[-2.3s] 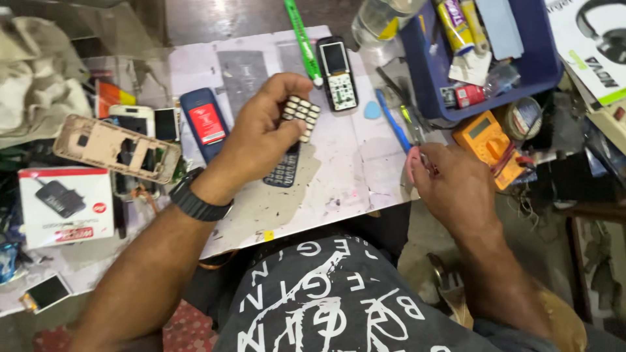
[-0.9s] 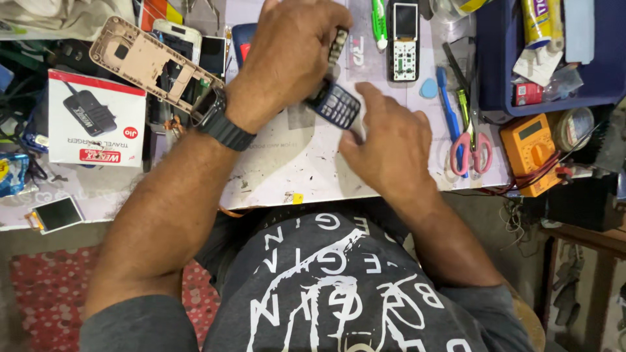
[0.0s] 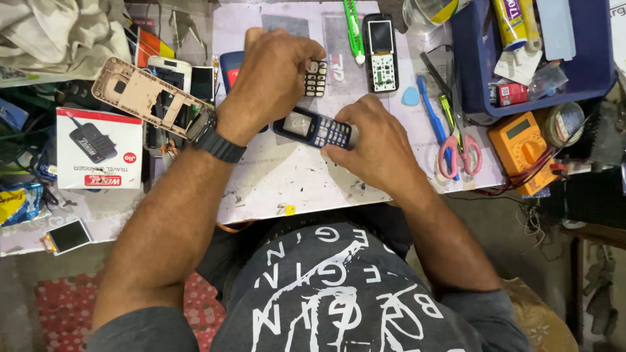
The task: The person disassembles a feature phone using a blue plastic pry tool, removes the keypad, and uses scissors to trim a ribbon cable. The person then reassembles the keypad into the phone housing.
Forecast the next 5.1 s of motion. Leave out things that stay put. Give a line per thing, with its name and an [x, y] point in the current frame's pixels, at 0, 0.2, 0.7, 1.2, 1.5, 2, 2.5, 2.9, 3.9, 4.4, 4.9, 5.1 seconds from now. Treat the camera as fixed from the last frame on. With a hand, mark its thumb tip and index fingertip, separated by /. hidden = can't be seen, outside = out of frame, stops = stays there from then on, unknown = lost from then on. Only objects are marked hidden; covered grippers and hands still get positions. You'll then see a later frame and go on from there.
dark blue phone front housing: [313, 128] [321, 134] [370, 75] [328, 62] [317, 68] [321, 72] [322, 89] [334, 99] [304, 72] [305, 88] [307, 84] [311, 84]
blue plastic brush tool: [436, 123] [436, 123] [436, 123] [438, 115] [436, 120] [499, 101] [404, 98] [415, 91] [353, 115] [331, 131] [336, 122] [342, 131]
left hand: [296, 63]/[321, 56] [301, 46]/[314, 28] [347, 55]/[333, 34] [326, 46]/[359, 40] [287, 21]/[358, 43] [285, 22]/[357, 54] [309, 49]/[357, 24] [367, 113]/[383, 58] [285, 31]/[325, 47] [240, 27]/[313, 57] [234, 9]/[318, 47] [230, 5]/[317, 47]
right hand: [329, 152]/[342, 122] [334, 158]/[352, 132] [368, 112]/[386, 112] [433, 127]/[446, 110] [435, 136]/[446, 112] [484, 126]/[490, 105] [399, 117]/[399, 85] [417, 104]/[396, 79] [359, 139]/[343, 109] [355, 142]/[341, 120] [349, 146]/[337, 126] [351, 155]/[340, 136]

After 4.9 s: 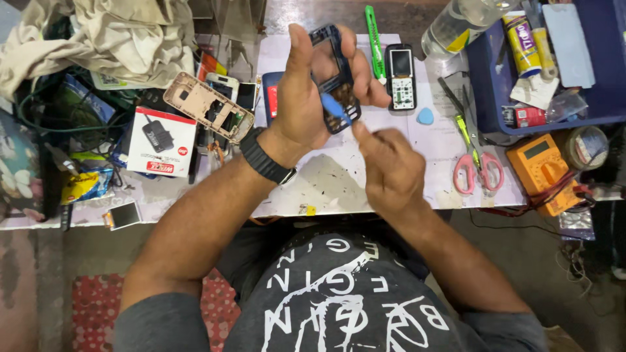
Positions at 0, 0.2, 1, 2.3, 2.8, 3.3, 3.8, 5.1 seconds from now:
dark blue phone front housing: [332, 80] [334, 80] [337, 81] [338, 96] [344, 96] [347, 101] [340, 96] [334, 98]
blue plastic brush tool: [359, 130] [364, 138] [364, 150] [383, 138] [381, 124] [389, 146] [388, 148] [363, 148]
left hand: [283, 31]/[344, 62] [281, 28]/[343, 62] [283, 37]/[345, 67] [289, 53]/[345, 76] [292, 52]/[349, 73] [300, 54]/[354, 76] [292, 44]/[351, 68] [284, 51]/[347, 74]
right hand: [369, 151]/[358, 129] [370, 159]/[360, 137] [371, 163]/[362, 142] [389, 151]/[380, 126] [391, 154]/[382, 131] [393, 154]/[386, 134] [394, 162]/[384, 139] [371, 159]/[361, 136]

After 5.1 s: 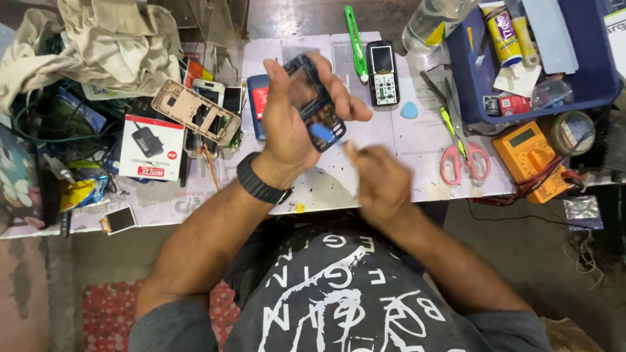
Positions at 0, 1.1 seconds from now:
left hand: [261, 63]/[326, 79] [258, 80]/[328, 96]

